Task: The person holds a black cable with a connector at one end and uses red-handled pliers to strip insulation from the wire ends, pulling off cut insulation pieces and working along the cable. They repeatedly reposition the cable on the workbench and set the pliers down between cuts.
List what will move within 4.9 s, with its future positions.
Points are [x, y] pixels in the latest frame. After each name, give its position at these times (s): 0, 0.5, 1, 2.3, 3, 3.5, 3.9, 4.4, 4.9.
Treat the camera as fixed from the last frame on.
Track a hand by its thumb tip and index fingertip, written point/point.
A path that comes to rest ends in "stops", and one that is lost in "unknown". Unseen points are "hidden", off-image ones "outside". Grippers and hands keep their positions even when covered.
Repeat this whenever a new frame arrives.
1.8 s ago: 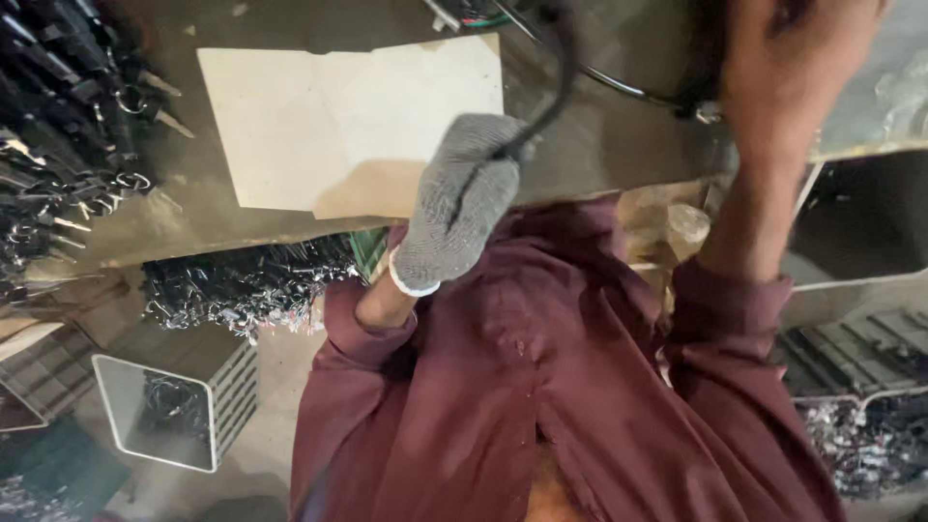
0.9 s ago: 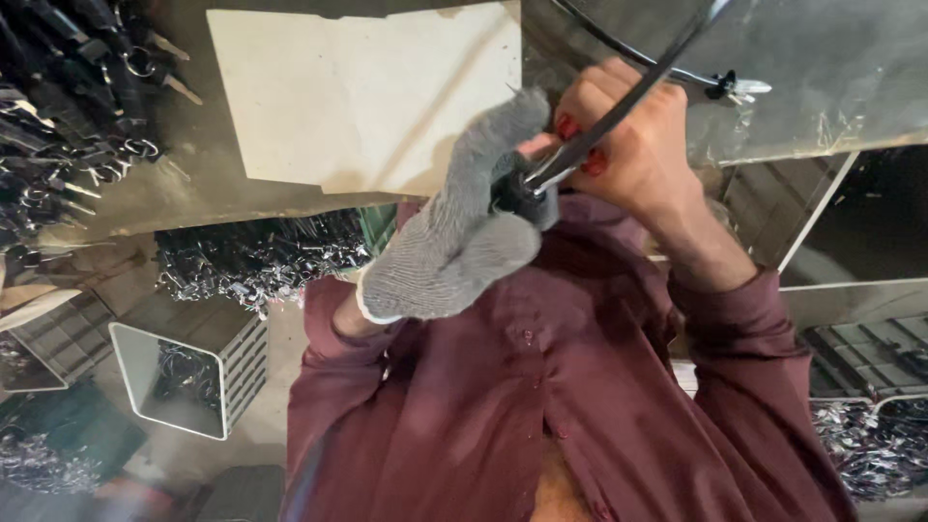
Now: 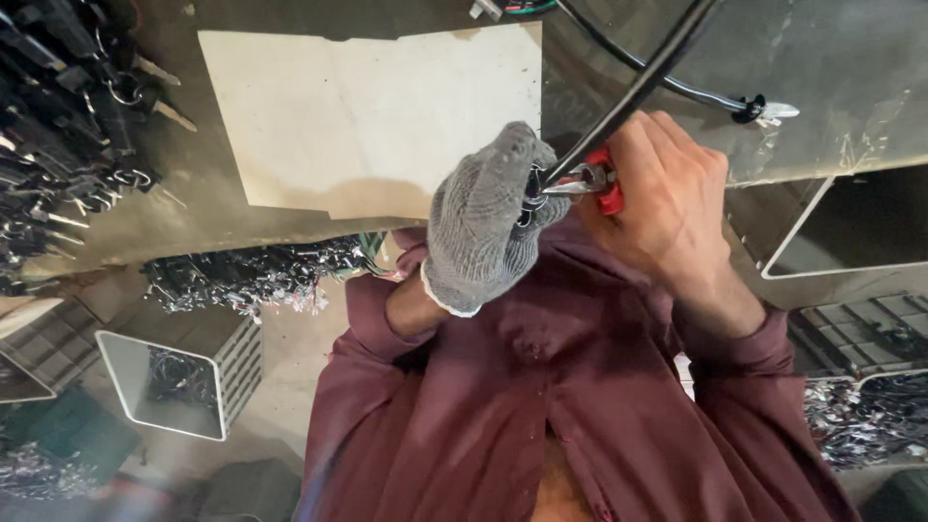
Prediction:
red-handled needle-nose pliers: [597, 180] [583, 181] [595, 181] [595, 109] stops
black ignition switch cable: [638, 90] [627, 81] [669, 90] hidden hidden hidden hidden hidden hidden
black ignition switch cable: [606, 43] [606, 43] [606, 43] hidden [428, 265] [369, 71] [734, 254] [486, 64] [407, 62]
left hand: [555, 199]/[523, 133] [539, 194]/[509, 138] [532, 181]/[538, 133] [492, 64]/outside [518, 137]/[553, 136] [522, 176]/[520, 162] [617, 288]/[637, 262] [516, 109]/[534, 54] [532, 112]/[522, 68]
right hand: [578, 177]/[605, 144] [568, 191]/[592, 145] [570, 185]/[589, 151] [611, 30]/[596, 1] [535, 311]/[520, 282] [575, 202]/[601, 127] outside [540, 163]/[604, 38] [593, 139]/[582, 84]

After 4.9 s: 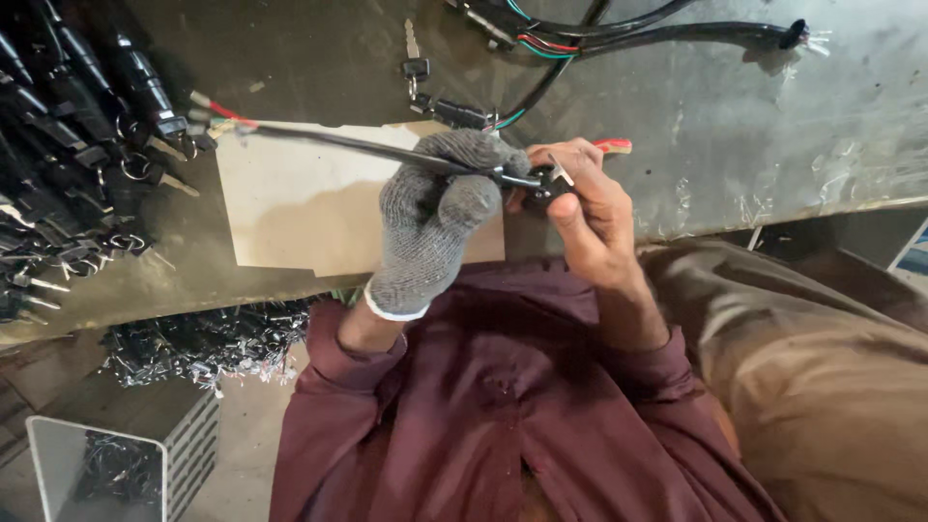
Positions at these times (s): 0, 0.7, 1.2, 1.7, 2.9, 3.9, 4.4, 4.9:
red-handled needle-nose pliers: [597, 149] [597, 149] [597, 149] [597, 149] [671, 215] [571, 200] [572, 214] [558, 199]
black ignition switch cable: [392, 152] [392, 153] [364, 216] [370, 347] [622, 139] [608, 122] [652, 125] [646, 115]
left hand: [495, 190]/[485, 157] [542, 229]/[530, 166] [536, 266]/[553, 207] [510, 323]/[533, 273] [512, 223]/[530, 201] [530, 241]/[514, 157] [524, 224]/[516, 167] [514, 232]/[524, 152]
right hand: [546, 210]/[534, 167] [547, 227]/[531, 175] [548, 253]/[527, 225] [520, 304]/[475, 271] [576, 226]/[582, 203] [555, 202]/[554, 167] [557, 215]/[579, 197] [528, 199]/[555, 176]

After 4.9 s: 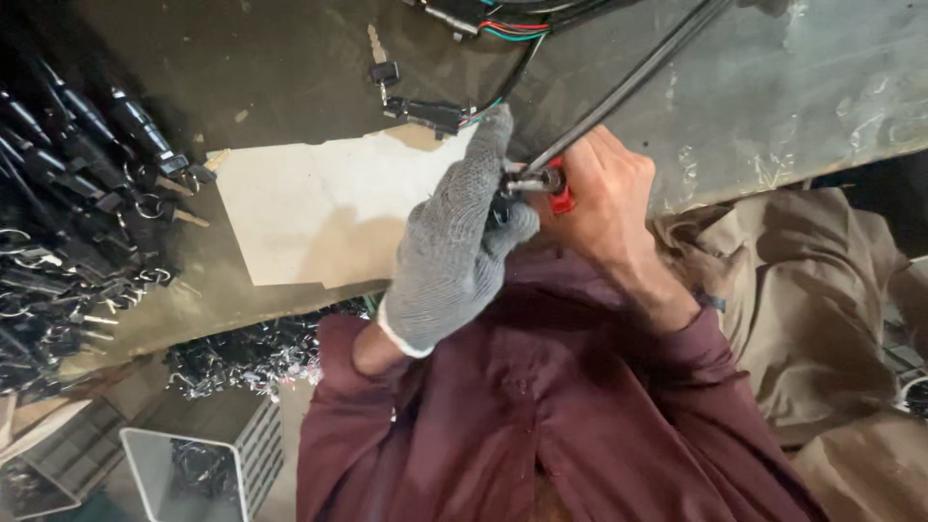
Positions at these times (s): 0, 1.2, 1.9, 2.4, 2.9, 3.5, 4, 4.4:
red-handled needle-nose pliers: [552, 183] [627, 83] stops
black ignition switch cable: [594, 12] hidden [394, 416] [357, 277] [637, 310] [382, 190] [406, 233] [392, 258]
left hand: [511, 222]/[504, 141] [474, 91]/outside [490, 201]/[495, 175] [383, 268]/[427, 255] [579, 319]/[589, 292] [505, 199]/[489, 171] [526, 220]/[515, 194] [538, 244]/[523, 210]
right hand: [528, 185]/[550, 158] [565, 43]/[546, 20] [460, 394]/[454, 383] [489, 294]/[523, 231] outside/[778, 327] [522, 206]/[554, 168] [530, 212]/[550, 150] [555, 212]/[548, 169]

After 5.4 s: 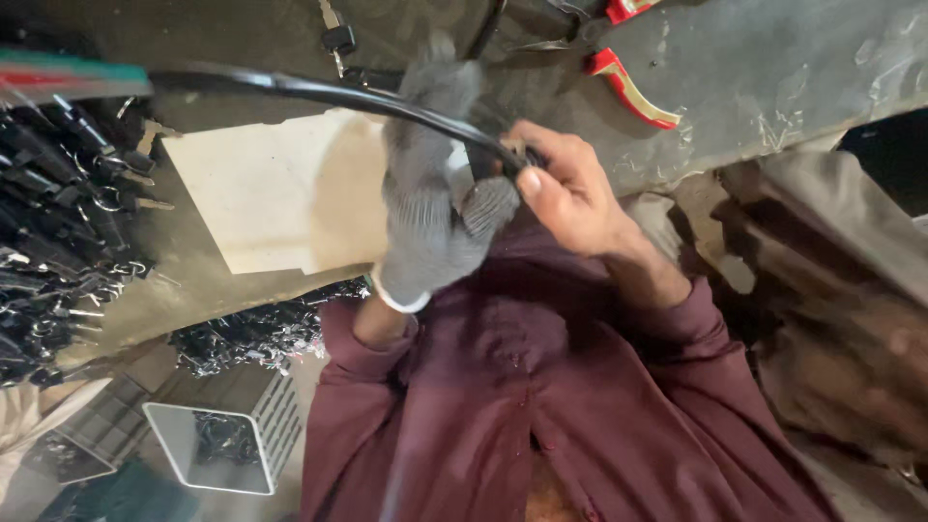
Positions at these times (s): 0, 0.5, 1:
black ignition switch cable: [341, 94] [362, 268] [382, 58]
left hand: [517, 184]/[495, 159] [504, 273]/[512, 232] [429, 158]/[442, 115]
right hand: [518, 176]/[500, 169] [507, 257]/[457, 218] [500, 213]/[560, 103]

